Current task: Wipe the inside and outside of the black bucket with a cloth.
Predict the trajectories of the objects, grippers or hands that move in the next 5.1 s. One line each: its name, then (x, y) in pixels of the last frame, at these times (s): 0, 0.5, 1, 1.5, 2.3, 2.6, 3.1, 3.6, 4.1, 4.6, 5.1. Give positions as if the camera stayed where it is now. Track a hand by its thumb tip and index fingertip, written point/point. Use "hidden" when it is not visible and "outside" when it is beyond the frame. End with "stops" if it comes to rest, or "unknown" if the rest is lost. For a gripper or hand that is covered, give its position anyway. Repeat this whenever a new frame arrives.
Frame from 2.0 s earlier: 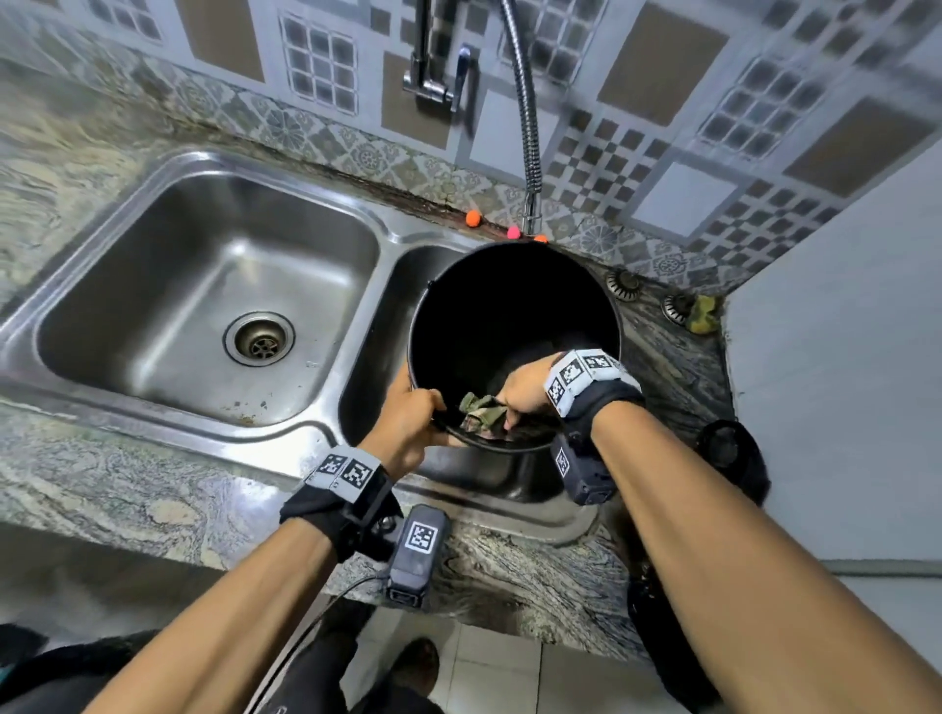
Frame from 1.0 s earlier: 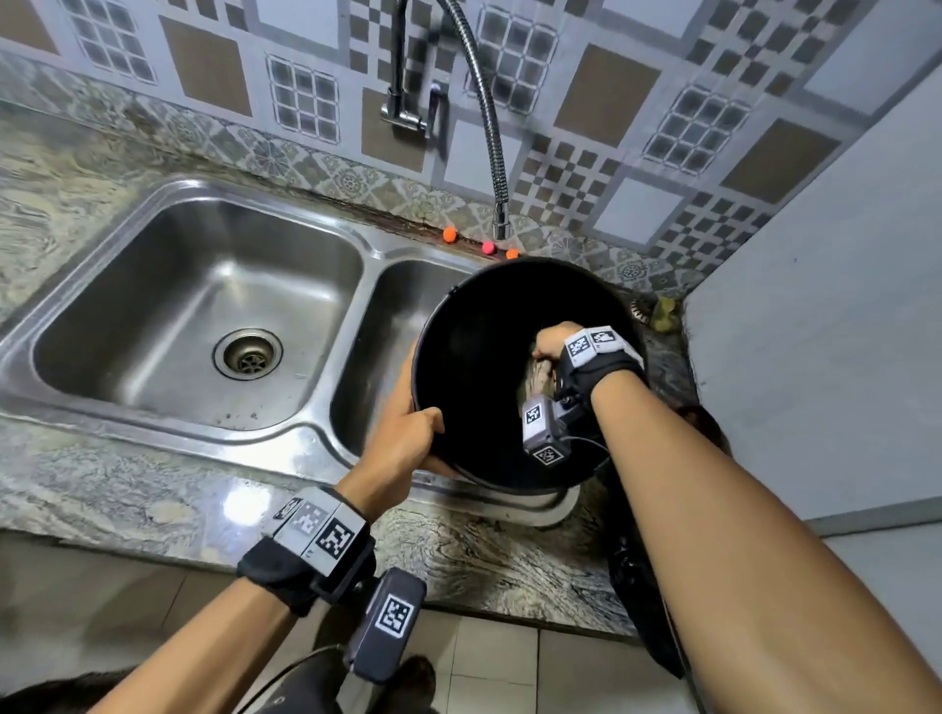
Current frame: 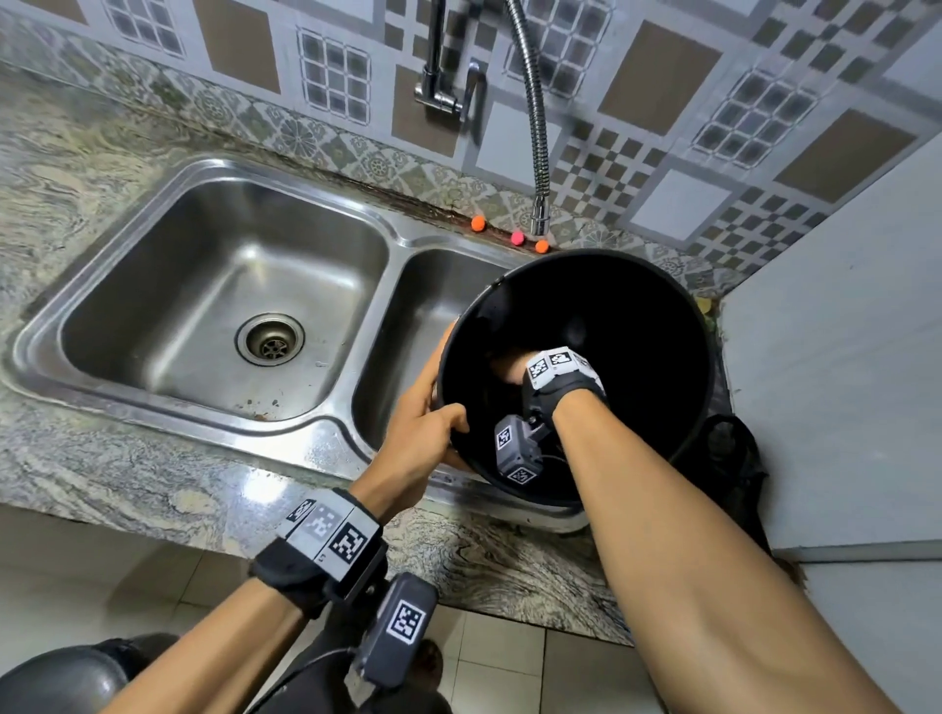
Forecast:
black plastic bucket: (574, 378) (536, 346) (552, 330) (530, 332) (515, 358) (519, 373) (579, 324) (687, 374) (654, 342) (701, 385) (675, 384)
green striped cloth: (504, 392) (469, 398) (494, 429) (504, 438) (543, 448) (575, 448) (663, 419) (702, 438) (674, 290) (636, 356) (603, 412)
left hand: (458, 428)/(463, 328) (440, 417)/(440, 332) (461, 403)/(456, 320) (459, 417)/(444, 352) (445, 383)/(431, 364) (426, 360)/(449, 356) (457, 321)/(481, 300) (570, 359)/(609, 307) (540, 352)/(575, 293) (551, 392)/(582, 354) (540, 411)/(559, 380)
right hand: (483, 354)/(491, 348) (485, 416)/(477, 412) (519, 464)/(499, 422) (546, 467)/(537, 464) (549, 460)/(546, 450) (590, 466)/(571, 455) (687, 433)/(642, 421) (757, 450)/(715, 438) (706, 304)/(699, 305) (631, 383)/(634, 361) (590, 416)/(605, 419)

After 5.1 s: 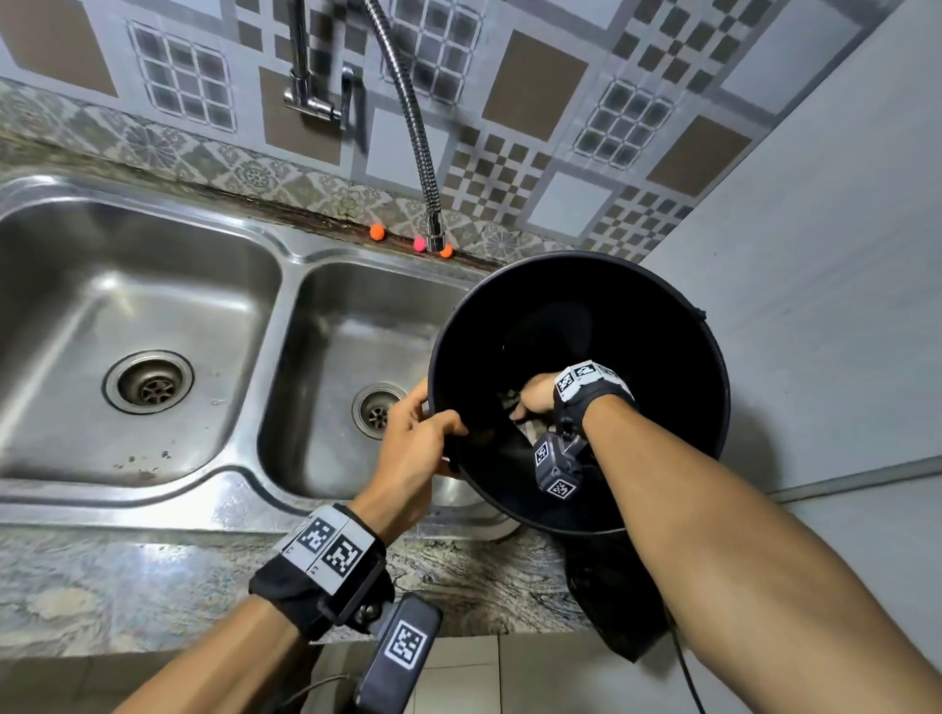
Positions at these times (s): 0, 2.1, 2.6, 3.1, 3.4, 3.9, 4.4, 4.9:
black plastic bucket: (580, 392) (671, 425) (625, 368) (653, 384) (664, 401) (667, 404) (654, 419) (658, 402)
green striped cloth: (521, 417) hidden (546, 400) (559, 439) (584, 483) (620, 507) (650, 421) (628, 417)
left hand: (458, 434)/(472, 402) (535, 450)/(554, 381) (528, 440)/(544, 403) (552, 388)/(584, 404) (586, 379)/(559, 384) (589, 335)/(614, 297) (564, 352)/(615, 300) (549, 352)/(593, 302)
right hand: (510, 422)/(524, 423) (571, 366)/(572, 363) (535, 398)/(528, 390) (582, 496)/(559, 433) (634, 519)/(575, 455) (668, 518)/(605, 482) (663, 411)/(651, 414) unknown

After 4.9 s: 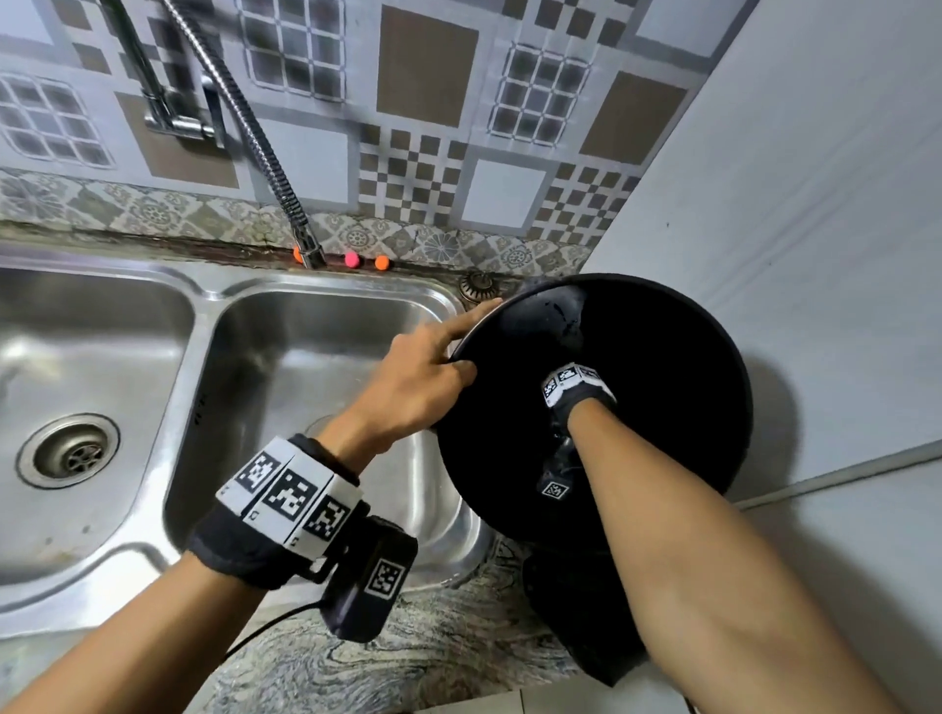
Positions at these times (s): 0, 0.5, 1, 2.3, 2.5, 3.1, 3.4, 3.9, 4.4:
black plastic bucket: (593, 412) (592, 377) (567, 342) (558, 364) (564, 357) (525, 365) (495, 365) (472, 368) (463, 347)
green striped cloth: (574, 429) (548, 428) (522, 427) hidden hidden (458, 376) (555, 369) (712, 284) (568, 271)
left hand: (459, 369)/(502, 302) (454, 379)/(483, 318) (445, 388)/(465, 351) (434, 437)/(446, 394) (440, 424)/(457, 368) (407, 436)/(425, 406) (381, 423)/(385, 396) (358, 417)/(359, 390) (371, 371)/(380, 353)

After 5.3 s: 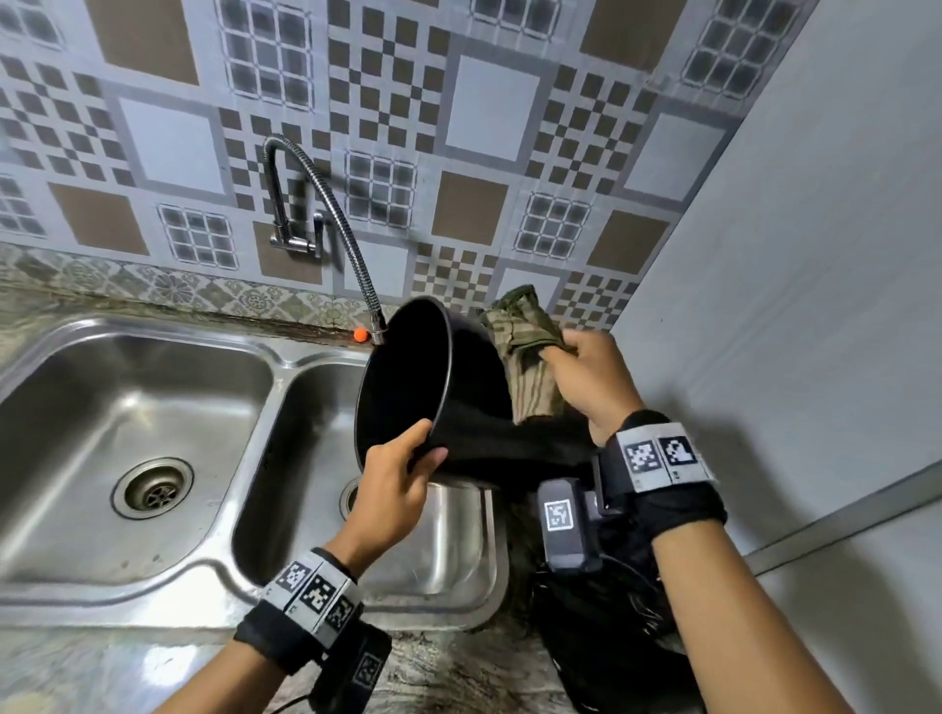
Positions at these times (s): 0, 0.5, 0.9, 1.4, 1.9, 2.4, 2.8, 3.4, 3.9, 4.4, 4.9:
black plastic bucket: (459, 405) (501, 455) (481, 463) (487, 464) (481, 463) (485, 470) (504, 471) (498, 464) (520, 467) (504, 473) (516, 469)
green striped cloth: (525, 350) (641, 396) (573, 397) (458, 388) (391, 408) (490, 415) (665, 398) (574, 402) (496, 416) (477, 405) (625, 413)
left hand: (443, 448)/(441, 455) (405, 447)/(418, 429) (388, 454)/(400, 436) (388, 453)/(398, 434) (375, 473)/(384, 454) (394, 395)/(394, 397) (415, 445)/(420, 422) (401, 440)/(422, 434) (431, 447)/(438, 463) (414, 449)/(428, 425) (433, 452)/(437, 406)
right hand: (537, 348)/(536, 361) (670, 370)/(656, 391) (578, 414)/(578, 417) (442, 399)/(448, 388) (391, 425)/(375, 393) (509, 441)/(497, 413) (689, 367)/(671, 385) (575, 439)/(586, 416) (468, 447)/(470, 406) (504, 392)/(485, 393) (656, 382)/(636, 391)

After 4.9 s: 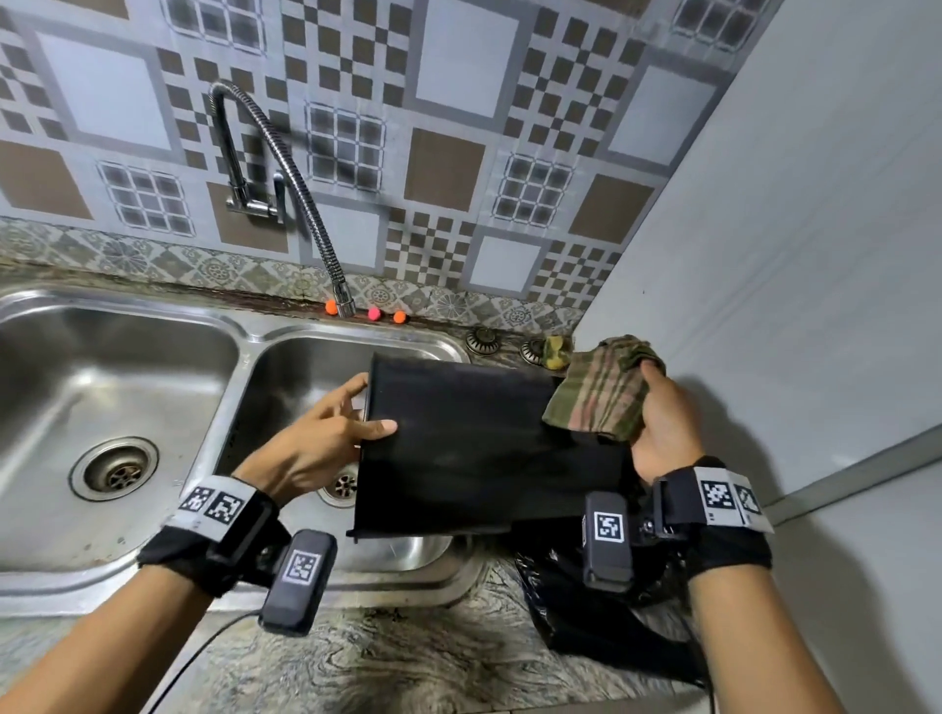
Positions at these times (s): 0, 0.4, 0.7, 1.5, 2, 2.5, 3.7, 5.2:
black plastic bucket: (489, 448) (496, 436) (499, 434) (480, 453) (488, 457) (470, 463) (491, 476) (476, 470)
green striped cloth: (603, 389) (632, 351) (633, 349) (557, 404) (404, 389) (523, 385) (637, 397) (492, 392)
left hand: (402, 430)/(406, 383) (420, 433)/(424, 384) (408, 441)/(413, 393) (389, 435)/(403, 415) (379, 459)/(395, 419) (374, 465)/(378, 415) (379, 420)/(387, 392) (375, 481)/(394, 426)
right hand: (635, 356)/(615, 365) (664, 323)/(642, 345) (664, 323)/(646, 353) (538, 420)/(545, 391) (381, 419)/(385, 392) (557, 364)/(536, 362) (672, 388)/(665, 413) (528, 381)/(516, 409)

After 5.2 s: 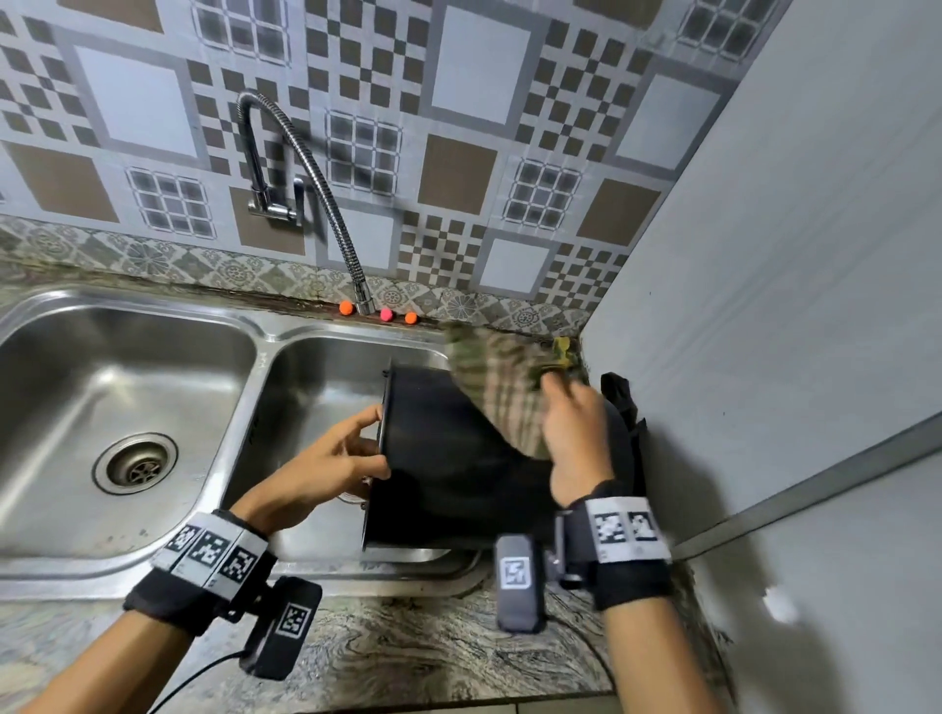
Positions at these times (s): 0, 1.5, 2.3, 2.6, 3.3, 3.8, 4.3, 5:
black plastic bucket: (493, 459) (537, 401) (509, 436) (505, 448) (448, 461) (427, 474) (427, 491) (450, 472)
green striped cloth: (508, 386) (718, 270) (438, 324) (571, 309) (588, 360) (505, 398) (522, 406) (536, 414)
left hand: (397, 469)/(414, 418) (416, 343)/(424, 315) (408, 386)/(414, 373) (397, 393)/(407, 378) (317, 418)/(318, 408) (336, 445)/(334, 425) (336, 424)/(327, 401) (356, 453)/(351, 418)
right hand: (542, 375)/(531, 401) (730, 284)/(709, 306) (450, 314)/(450, 347) (615, 277)/(588, 283) (616, 323)/(603, 347) (522, 408)/(523, 393) (554, 414)/(545, 435) (508, 429)/(518, 404)

